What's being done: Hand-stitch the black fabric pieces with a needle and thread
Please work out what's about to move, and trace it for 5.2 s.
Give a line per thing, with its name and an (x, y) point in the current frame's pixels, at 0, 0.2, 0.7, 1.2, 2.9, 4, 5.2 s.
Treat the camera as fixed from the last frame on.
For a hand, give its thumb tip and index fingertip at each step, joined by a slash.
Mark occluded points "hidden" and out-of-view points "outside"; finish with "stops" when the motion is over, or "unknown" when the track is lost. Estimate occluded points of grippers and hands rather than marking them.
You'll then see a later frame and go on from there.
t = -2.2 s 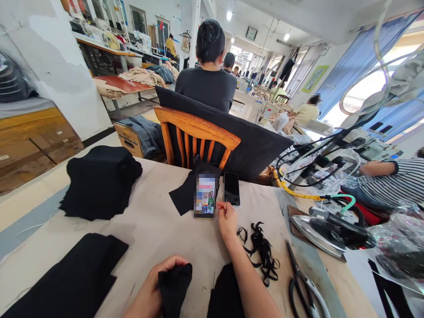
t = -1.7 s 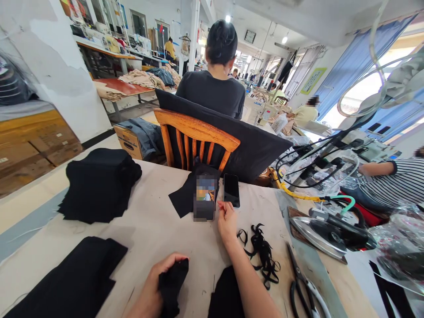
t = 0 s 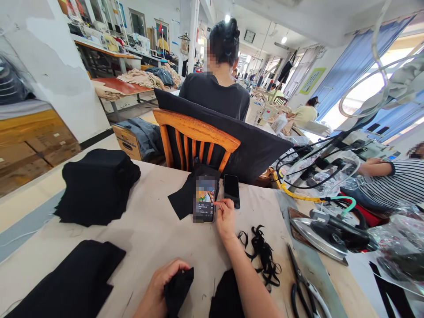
right hand: (222, 210)/(212, 204) (221, 209)/(211, 205) (219, 209)/(209, 203) (222, 208)/(215, 197) (222, 226)/(211, 221) (219, 228)/(208, 222) (218, 227)/(208, 222)

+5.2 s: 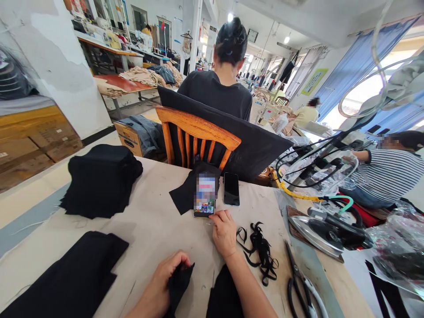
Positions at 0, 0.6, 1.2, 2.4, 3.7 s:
left hand: (185, 273)/(186, 275) (186, 268)/(183, 275) (189, 271)/(189, 276) (185, 269)/(181, 275) (196, 263)/(197, 255)
right hand: (218, 223)/(208, 217) (218, 223)/(207, 214) (218, 224)/(209, 222) (217, 222)/(207, 214) (206, 221)/(208, 213)

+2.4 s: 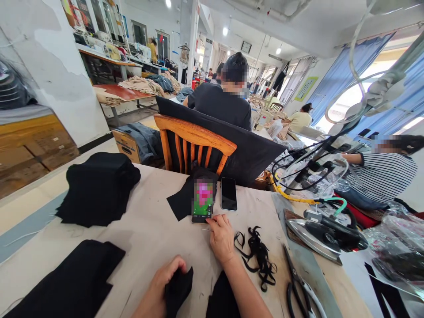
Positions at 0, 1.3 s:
left hand: (183, 276)/(179, 282) (194, 270)/(194, 261)
right hand: (215, 228)/(205, 220) (204, 226)/(206, 219)

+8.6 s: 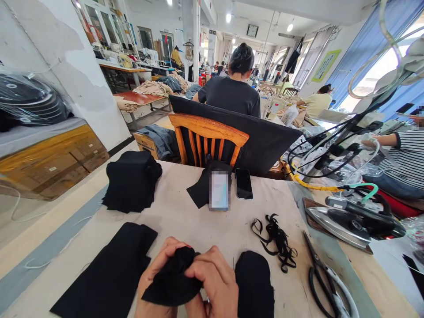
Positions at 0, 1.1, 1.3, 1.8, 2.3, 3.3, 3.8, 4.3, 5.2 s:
black fabric piece: (174, 279) (199, 279) (199, 278) (200, 276) (198, 274) (196, 271) (195, 278) (180, 261) (189, 265)
needle-like awl with dark handle: hidden (223, 242) (224, 241) (223, 239) (235, 240) (231, 239) (224, 237) (223, 241) (219, 252)
right hand: (187, 281)/(185, 280) (203, 236)/(208, 251) (204, 236)/(209, 251) (203, 235)/(210, 249) (215, 228)/(211, 228) (208, 231)/(205, 231) (206, 234)/(208, 243) (187, 278)/(189, 273) (205, 242)/(204, 256)

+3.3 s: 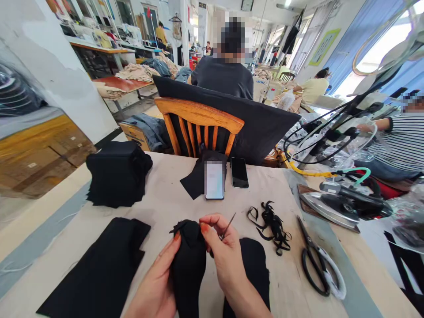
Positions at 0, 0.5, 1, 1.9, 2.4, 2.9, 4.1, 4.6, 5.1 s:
black fabric piece: (189, 265) (188, 273) (170, 257) (181, 261) (185, 272) (190, 280) (184, 285) (188, 275) (188, 268)
needle-like awl with dark handle: (225, 231) (218, 228) (217, 234) (213, 245) (214, 241) (209, 235) (202, 238) (223, 228) (221, 247)
left hand: (183, 241)/(188, 230) (191, 259)/(192, 244) (179, 253)/(171, 242) (196, 261)/(189, 254) (186, 248)/(185, 240) (194, 257)/(192, 247) (188, 284)/(188, 269) (194, 262)/(193, 254) (196, 243)/(193, 240)
right hand: (201, 224)/(198, 224) (198, 227)/(202, 235) (177, 277)/(179, 271) (197, 236)/(196, 251) (197, 230)/(198, 247) (194, 229)/(202, 247) (182, 236)/(200, 253) (206, 221)/(203, 232) (207, 234)/(206, 248)

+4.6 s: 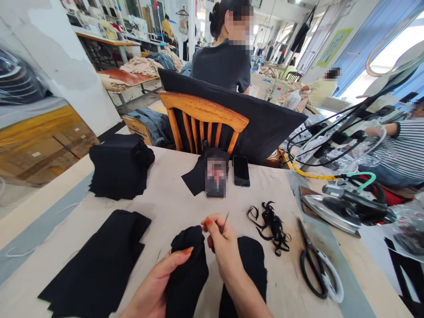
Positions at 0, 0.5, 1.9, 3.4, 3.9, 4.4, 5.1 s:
black fabric piece: (187, 269) (188, 263) (173, 259) (188, 267) (189, 282) (193, 277) (189, 255)
needle-like awl with dark handle: (224, 225) (222, 243) hidden (224, 236) hidden hidden (222, 247)
left hand: (194, 257)/(194, 249) (197, 238)/(194, 235) (184, 251)/(178, 243) (190, 251)/(191, 241) (194, 263)/(198, 259) (194, 257)/(193, 260) (182, 252)/(176, 237)
right hand: (207, 217)/(204, 227) (209, 230)/(207, 244) (189, 270)/(177, 272) (203, 233)/(210, 251) (203, 234)/(212, 253) (202, 230)/(206, 247) (202, 238)/(201, 251)

